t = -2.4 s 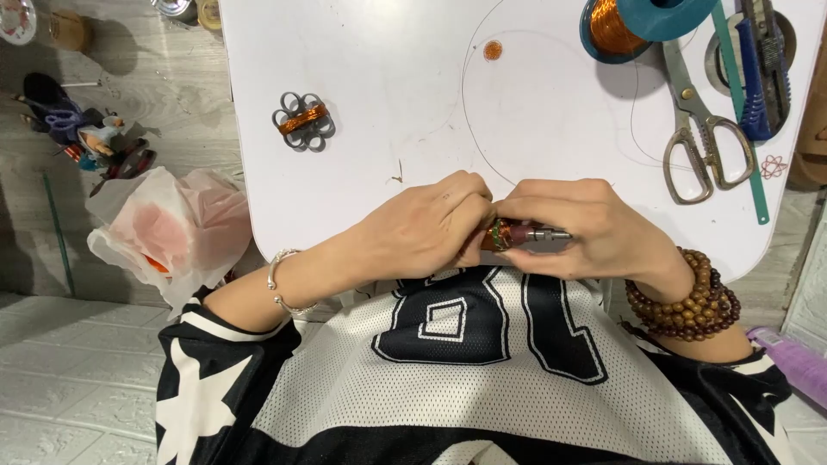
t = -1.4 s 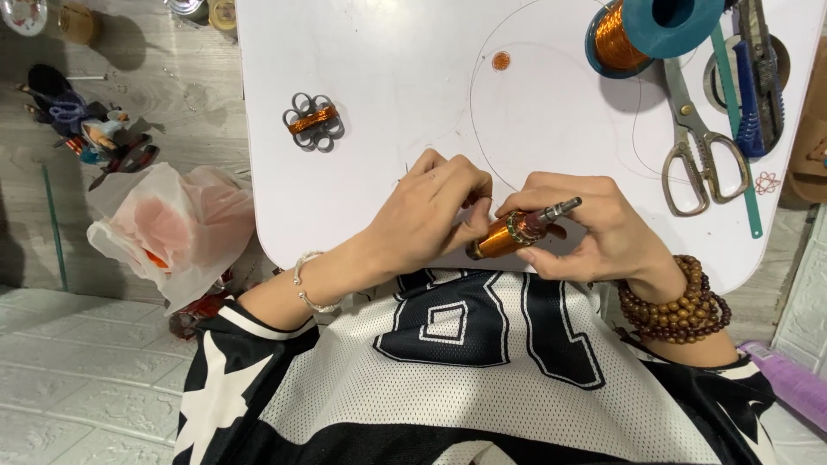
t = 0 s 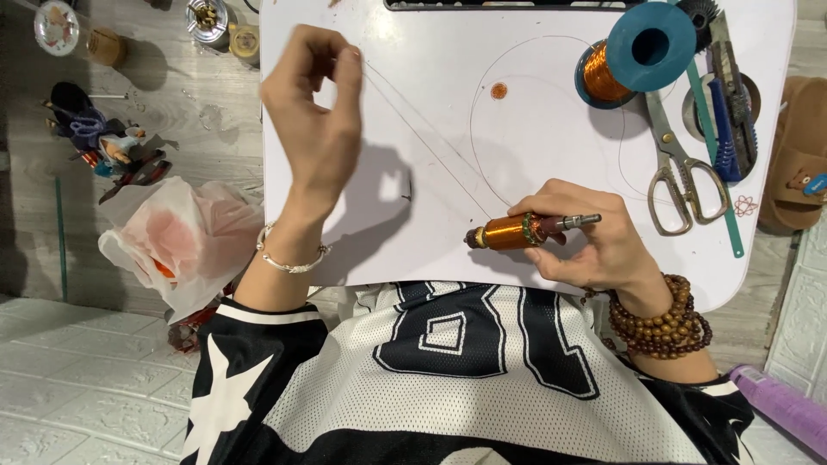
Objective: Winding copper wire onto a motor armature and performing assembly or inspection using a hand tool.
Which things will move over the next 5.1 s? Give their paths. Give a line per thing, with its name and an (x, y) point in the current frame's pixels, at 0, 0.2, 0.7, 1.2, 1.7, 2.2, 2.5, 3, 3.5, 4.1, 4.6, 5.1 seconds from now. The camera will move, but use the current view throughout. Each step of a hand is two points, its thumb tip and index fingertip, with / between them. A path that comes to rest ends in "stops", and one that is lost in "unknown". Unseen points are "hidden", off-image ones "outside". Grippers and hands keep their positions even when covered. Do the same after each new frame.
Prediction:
copper-wound motor armature: (517, 231) (527, 235) (556, 229) (571, 223) (579, 210) (578, 199) (556, 193) (559, 201) (559, 202) (555, 201) (547, 208) (528, 212)
thin copper wire strand: (429, 139) (412, 136) (389, 121) (376, 132) (377, 140) (451, 211) hidden hidden hidden hidden hidden hidden
left hand: (354, 56)/(357, 64) (309, 28)/(311, 36) (220, 2)/(225, 5) (193, 30)/(205, 36) (129, 33)/(140, 34) outside (520, 213)/(518, 167) (498, 182)/(504, 184) (494, 178)/(508, 184) (520, 204)/(519, 189) (544, 199)/(533, 203) (529, 236)/(501, 227)
right hand: (528, 256)/(513, 212) (535, 257)/(521, 211) (561, 262)/(561, 211) (584, 255)/(589, 222) (594, 245)/(602, 219) (591, 234)/(591, 204) (570, 229)/(569, 197) (555, 225)/(584, 170) (555, 226)/(593, 166) (551, 222)/(583, 164) (532, 226)/(552, 165) (524, 231)/(529, 186)

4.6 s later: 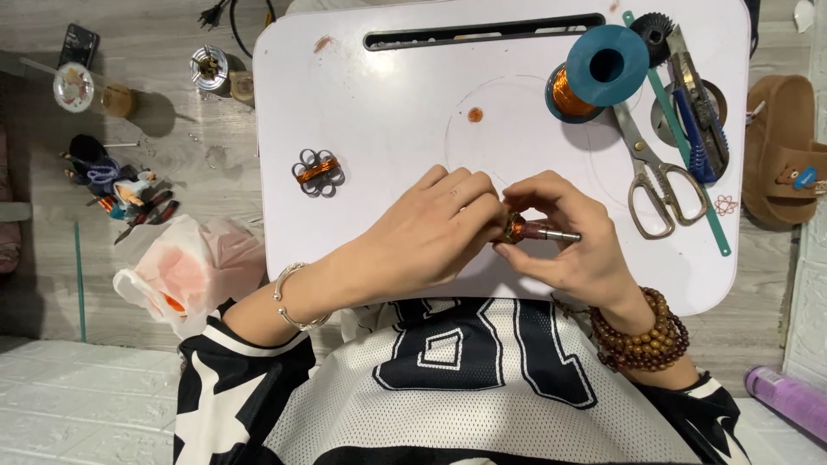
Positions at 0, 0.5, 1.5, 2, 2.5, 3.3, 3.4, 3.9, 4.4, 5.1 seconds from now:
copper-wound motor armature: (507, 229) (493, 233) (483, 228) (485, 226) (487, 235) (502, 223) (506, 217) (514, 210) (518, 214) (508, 226)
thin copper wire strand: hidden hidden hidden hidden hidden (440, 203) (436, 190) (463, 164) (463, 164) (422, 153)
left hand: (500, 221)/(491, 225) (494, 256)/(471, 249) (465, 225)/(457, 247) (494, 250)/(478, 274) (507, 240)/(500, 255) (427, 126)/(446, 139) (413, 127)/(412, 96) (499, 252)/(486, 243) (481, 253)/(483, 242) (499, 209)/(520, 197)
right hand: (498, 246)/(508, 189) (493, 251)/(491, 210) (488, 247)/(482, 203) (473, 258)/(473, 203) (473, 258)/(465, 217) (509, 180)/(486, 176) (519, 174)/(495, 164) (542, 175)/(521, 160) (550, 182)/(528, 166) (518, 185)/(501, 175)

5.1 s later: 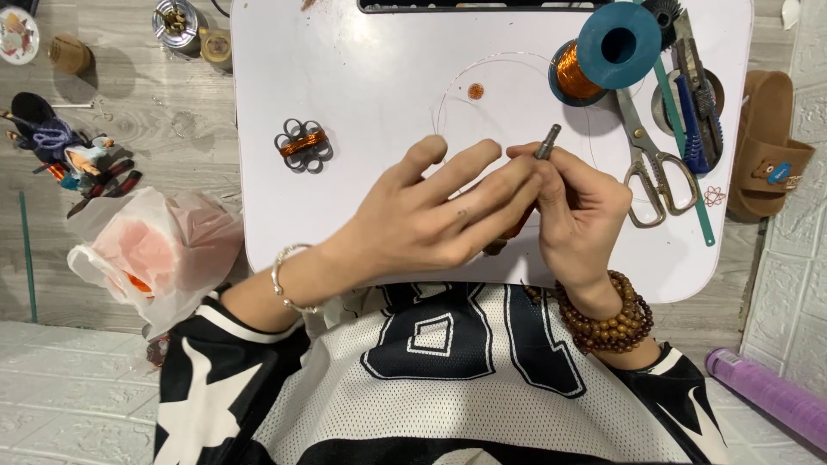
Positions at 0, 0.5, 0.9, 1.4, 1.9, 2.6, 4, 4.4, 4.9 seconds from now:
copper-wound motor armature: (519, 207) (503, 223) (505, 213) (511, 207) (533, 184) (529, 189) (484, 199) (462, 189) (474, 209)
thin copper wire strand: (435, 123) hidden hidden hidden (529, 81) (522, 93) (488, 117) stops
left hand: (513, 189)/(538, 176) (496, 190)/(496, 185) (497, 197)/(500, 185) (502, 172)/(512, 168) (495, 224)/(494, 217) (492, 222)/(495, 216) (482, 219)/(482, 184) (459, 198)/(464, 162) (471, 218)/(485, 187)
right hand: (535, 164)/(515, 152) (510, 178)/(491, 180) (521, 162)/(495, 167) (527, 153)/(498, 159) (578, 150)/(550, 137) (573, 156)/(547, 145) (527, 181)/(516, 167) (514, 217)/(550, 183) (507, 220)/(487, 230)

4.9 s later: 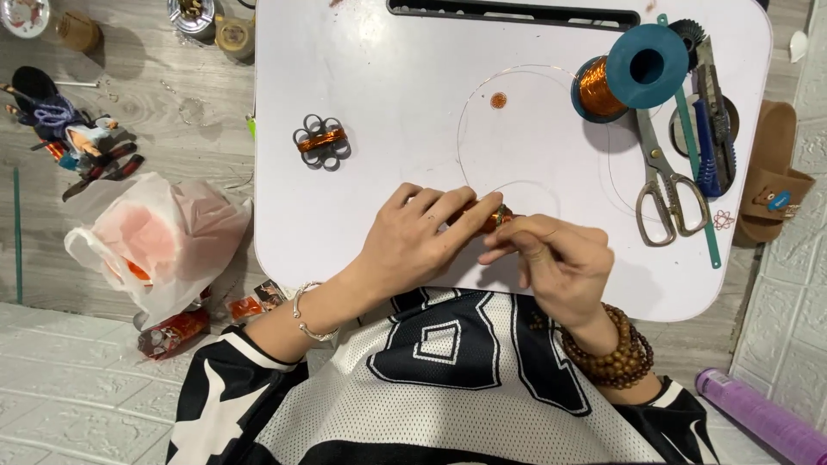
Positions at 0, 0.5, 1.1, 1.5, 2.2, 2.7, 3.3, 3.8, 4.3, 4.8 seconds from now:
copper-wound motor armature: (483, 216) (476, 204) (467, 201) (465, 191) (468, 193) (468, 202) (472, 196) (472, 198) (466, 205) (459, 208)
left hand: (479, 224)/(496, 195) (461, 220)/(473, 185) (424, 210)/(430, 207) (416, 201)/(423, 196) (417, 196)/(421, 189) (413, 194)/(419, 186) (419, 198)/(418, 195) (415, 201)/(412, 202) (460, 223)/(453, 187) (452, 227)/(448, 191)
right hand: (520, 229)/(498, 238) (527, 188)/(515, 185) (501, 201)/(494, 195) (493, 191)/(493, 189) (500, 195)/(498, 192) (502, 208)/(499, 205) (501, 206)/(500, 208) (511, 206)/(514, 219) (501, 214)/(520, 237) (520, 224)/(531, 230)

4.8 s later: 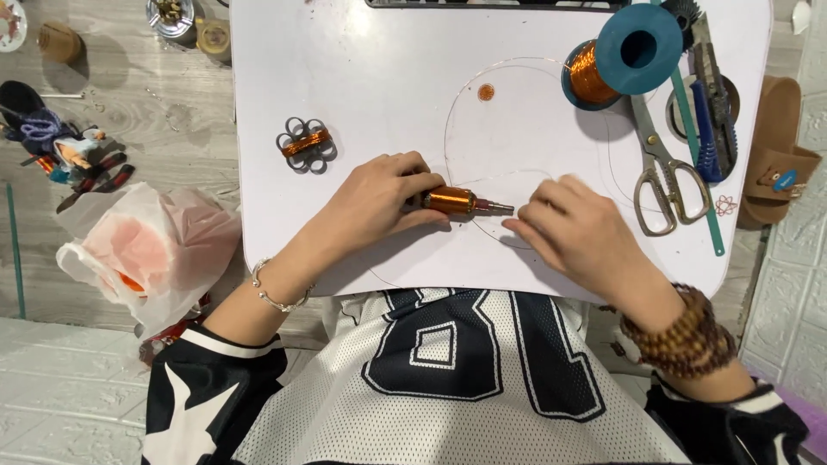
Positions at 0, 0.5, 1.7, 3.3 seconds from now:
copper-wound motor armature: (451, 200) (445, 206) (441, 227) (438, 230)
thin copper wire strand: (523, 172) (514, 167) (502, 234) (562, 204)
left hand: (445, 220)/(440, 183) (443, 226)/(429, 192) (430, 243)/(433, 210) (425, 251)/(430, 216)
right hand: (513, 213)/(526, 219) (489, 234)/(469, 210) (584, 316)/(609, 322) outside/(824, 189)

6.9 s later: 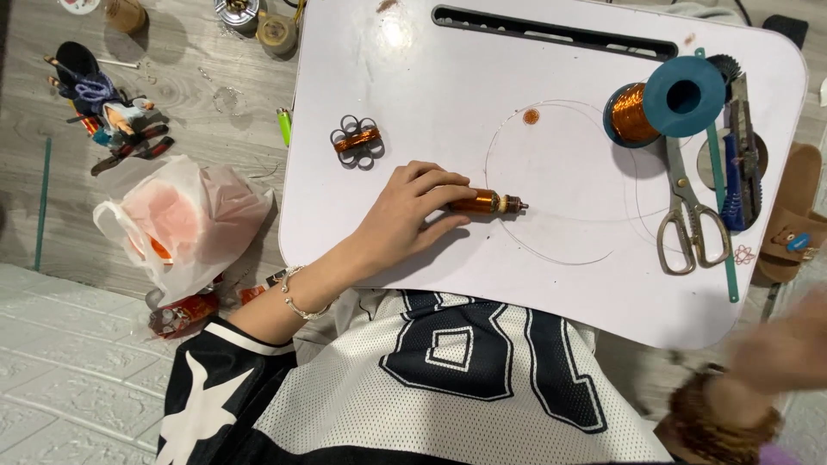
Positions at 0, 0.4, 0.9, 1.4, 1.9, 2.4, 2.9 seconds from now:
thin copper wire strand: (601, 222) (624, 238) (624, 238) (624, 238) (624, 238) (624, 238) hidden
right hand: (651, 272)/(715, 251) (531, 226)/(524, 216) (527, 219)/(524, 218) (514, 218)/(509, 218) (502, 224)/(504, 223) (531, 226)/(531, 227) (512, 240)/(527, 196)

